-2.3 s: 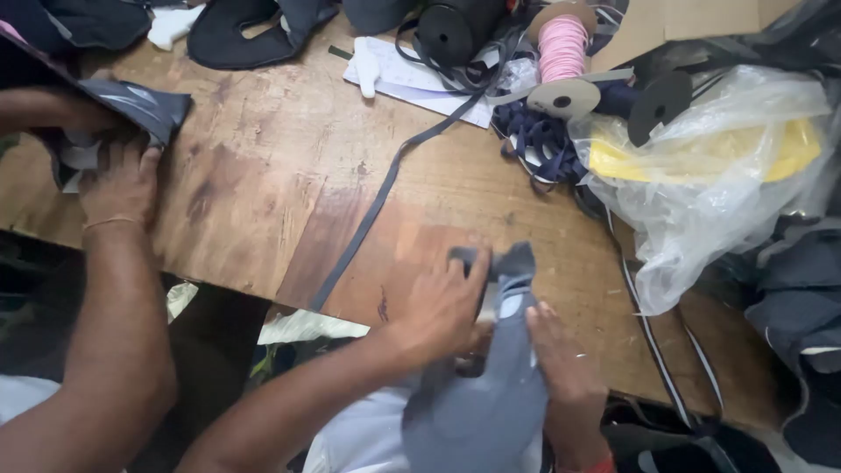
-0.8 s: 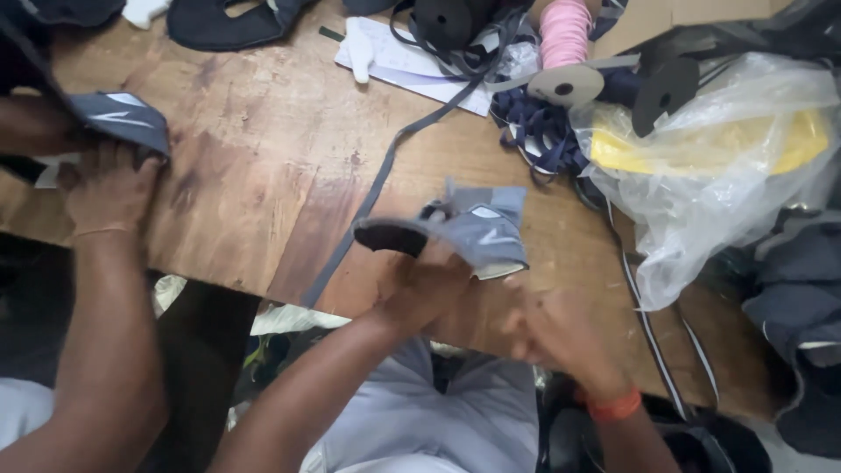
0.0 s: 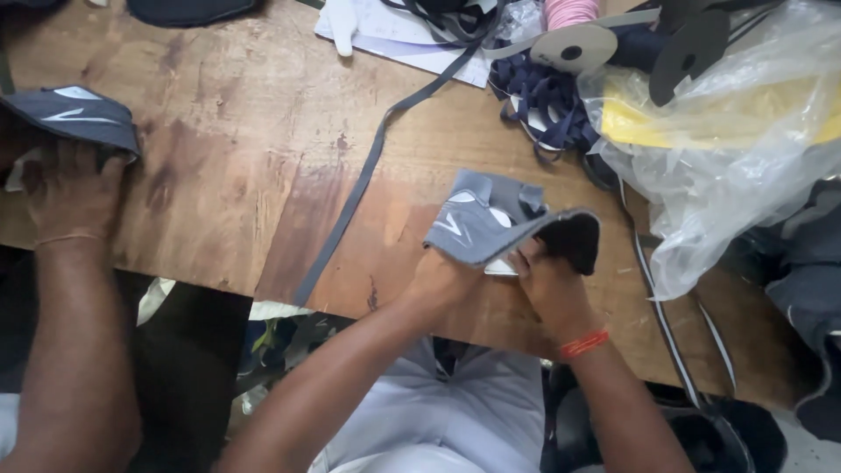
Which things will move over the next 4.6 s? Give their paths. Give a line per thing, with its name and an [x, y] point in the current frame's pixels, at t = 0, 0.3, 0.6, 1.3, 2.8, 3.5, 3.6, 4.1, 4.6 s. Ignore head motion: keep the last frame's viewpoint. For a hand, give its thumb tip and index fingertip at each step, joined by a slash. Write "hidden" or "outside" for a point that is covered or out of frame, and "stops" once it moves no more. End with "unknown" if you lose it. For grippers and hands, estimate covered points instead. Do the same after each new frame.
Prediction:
grey shoe upper with black lining: [506, 226] [511, 230] [494, 194] [512, 207] [493, 185] [514, 237] [513, 232] [496, 233] [502, 220]
left hand: [483, 250]/[489, 233] [498, 259]/[506, 252] [500, 272]/[493, 238] [496, 260]/[493, 227] [466, 236]/[485, 213] [520, 227]/[549, 205] [527, 222]/[554, 198] [500, 236]/[503, 224] [499, 229]/[501, 219]
right hand: [511, 257]/[519, 246] [513, 247]/[518, 250] [462, 225]/[449, 214] [490, 243]/[481, 243] [513, 254]/[509, 239] [524, 263]/[528, 245] [525, 263]/[529, 243] [508, 275]/[508, 238] [516, 258]/[513, 226]

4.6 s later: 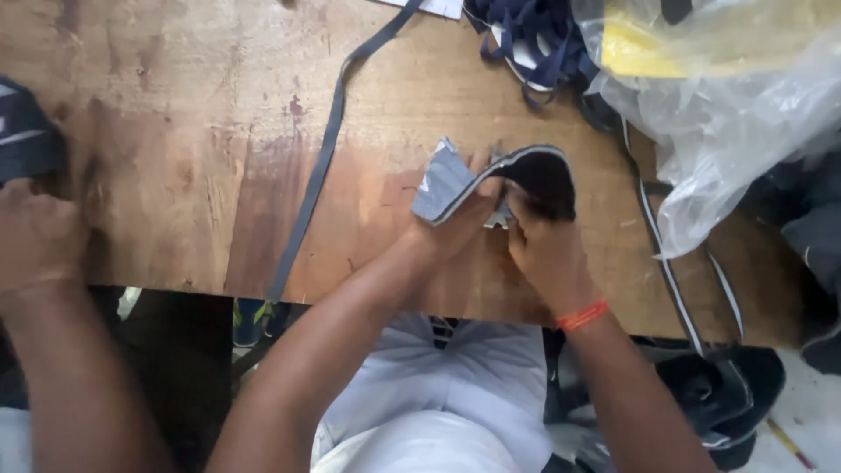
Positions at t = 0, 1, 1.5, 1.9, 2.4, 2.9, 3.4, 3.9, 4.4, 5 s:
grey shoe upper with black lining: [493, 177] [526, 207] [527, 168] [491, 164] [450, 188] [463, 184] [455, 179] [458, 208] [469, 196] [438, 181]
left hand: [490, 187]/[492, 175] [509, 231]/[564, 201] [492, 237]/[504, 222] [475, 209]/[475, 196] [460, 208]/[468, 172] [487, 179]/[473, 151] [480, 171]/[478, 139] [477, 229]/[470, 187] [456, 255]/[464, 219] [450, 248]/[452, 232]
right hand: [511, 220]/[505, 185] [509, 222]/[511, 201] [529, 210]/[518, 181] [472, 219]/[483, 185] [489, 219]/[486, 183] [507, 210]/[507, 199] [498, 221]/[492, 199] [468, 260]/[482, 218] [486, 222]/[482, 202] [484, 231]/[473, 212]

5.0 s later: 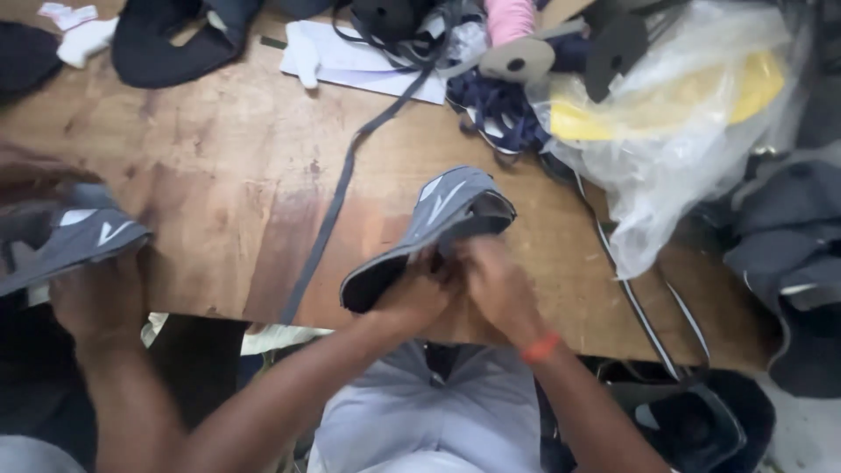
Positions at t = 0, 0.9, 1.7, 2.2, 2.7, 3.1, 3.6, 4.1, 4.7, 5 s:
grey shoe upper with black lining: [431, 226] [463, 218] [499, 229] [511, 225] [513, 226] [509, 225] [512, 228] [513, 233] stops
left hand: [443, 284]/[445, 272] [444, 248]/[455, 218] [448, 245]/[453, 226] [448, 259]/[464, 241] [454, 270]/[452, 270] [465, 250]/[463, 245] [469, 251]/[470, 245] [458, 270]/[468, 254] [484, 294]/[484, 246] [504, 309]/[499, 250]
right hand: [469, 263]/[460, 248] [436, 287]/[425, 239] [475, 247]/[476, 209] [498, 230]/[497, 211] [496, 226]/[492, 204] [498, 232]/[487, 210] [503, 242]/[491, 216] [494, 242]/[496, 219] [516, 301]/[493, 277] [514, 286]/[494, 282]

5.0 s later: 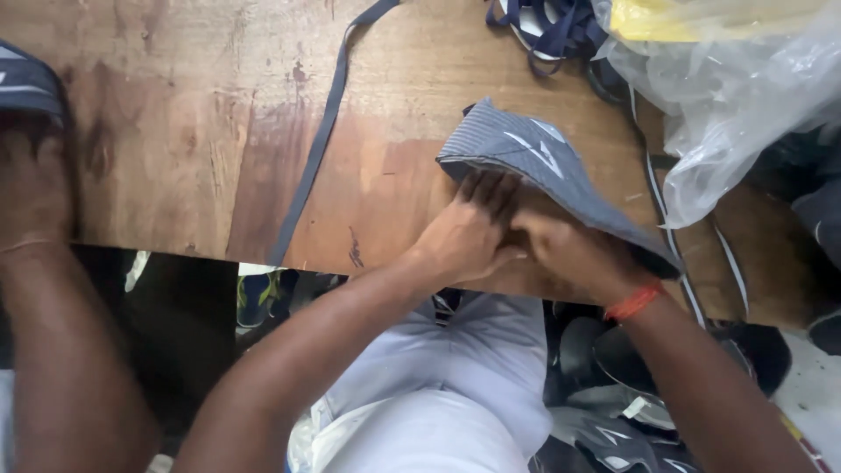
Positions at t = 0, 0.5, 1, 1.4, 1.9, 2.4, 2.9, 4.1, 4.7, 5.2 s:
grey shoe upper with black lining: [545, 171] [536, 177] [539, 172] [476, 129] [382, 150] [395, 151] [396, 154] [484, 223] [480, 223] [518, 225]
left hand: [522, 254]/[522, 185] [505, 276]/[496, 249] [546, 261]/[563, 225] [390, 161]/[398, 118] [374, 194]/[372, 166] [377, 199]/[373, 172] [377, 201]/[372, 175] [432, 251]/[431, 194] [424, 254]/[420, 193] [491, 247]/[493, 190]
right hand: [537, 228]/[514, 223] [490, 212]/[472, 188] [462, 250]/[453, 208] [501, 279]/[491, 255] [502, 274]/[496, 258] [499, 270]/[490, 255] [496, 271]/[488, 254] [512, 257]/[526, 239] [512, 254]/[505, 244] [564, 308]/[671, 302]

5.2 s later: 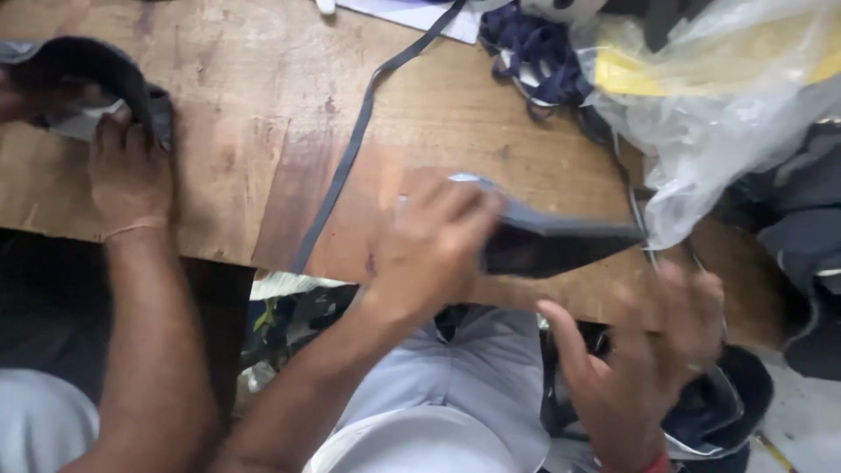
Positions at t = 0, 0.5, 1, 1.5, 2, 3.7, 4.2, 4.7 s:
grey shoe upper with black lining: [519, 234] [557, 262] [556, 256] outside outside hidden hidden hidden
left hand: [495, 253]/[498, 202] [476, 242]/[494, 221] [528, 300]/[552, 282] [453, 234]/[461, 222] [444, 237]/[455, 222] outside unknown
right hand: [558, 302]/[644, 287] [577, 286]/[590, 260] [562, 296]/[567, 290] outside outside unknown

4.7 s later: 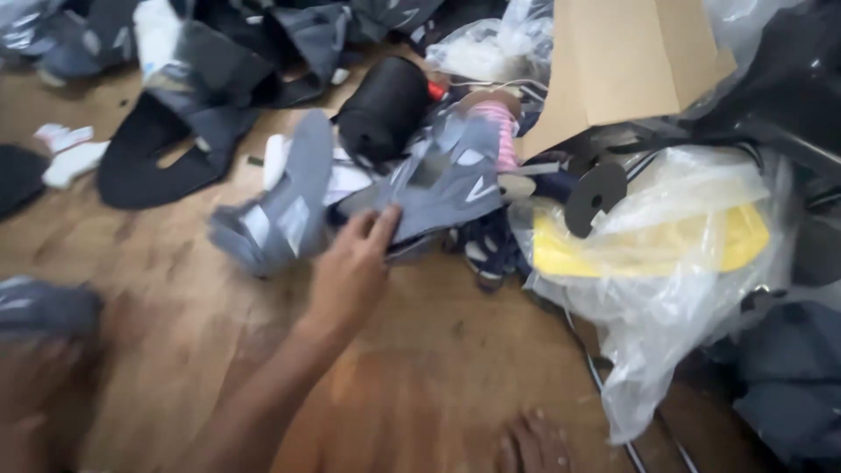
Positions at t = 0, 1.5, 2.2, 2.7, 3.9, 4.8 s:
grey shoe upper with black lining: [431, 187] outside outside outside [491, 396] [491, 352]
grey shoe upper with white logo: [276, 204] [271, 326] stops
left hand: [374, 245]/[394, 208] outside outside outside [475, 426]/[468, 403] [481, 448]/[472, 403]
right hand: [503, 440]/[510, 431] outside outside outside [486, 427]/[498, 405] [489, 370]/[488, 366]

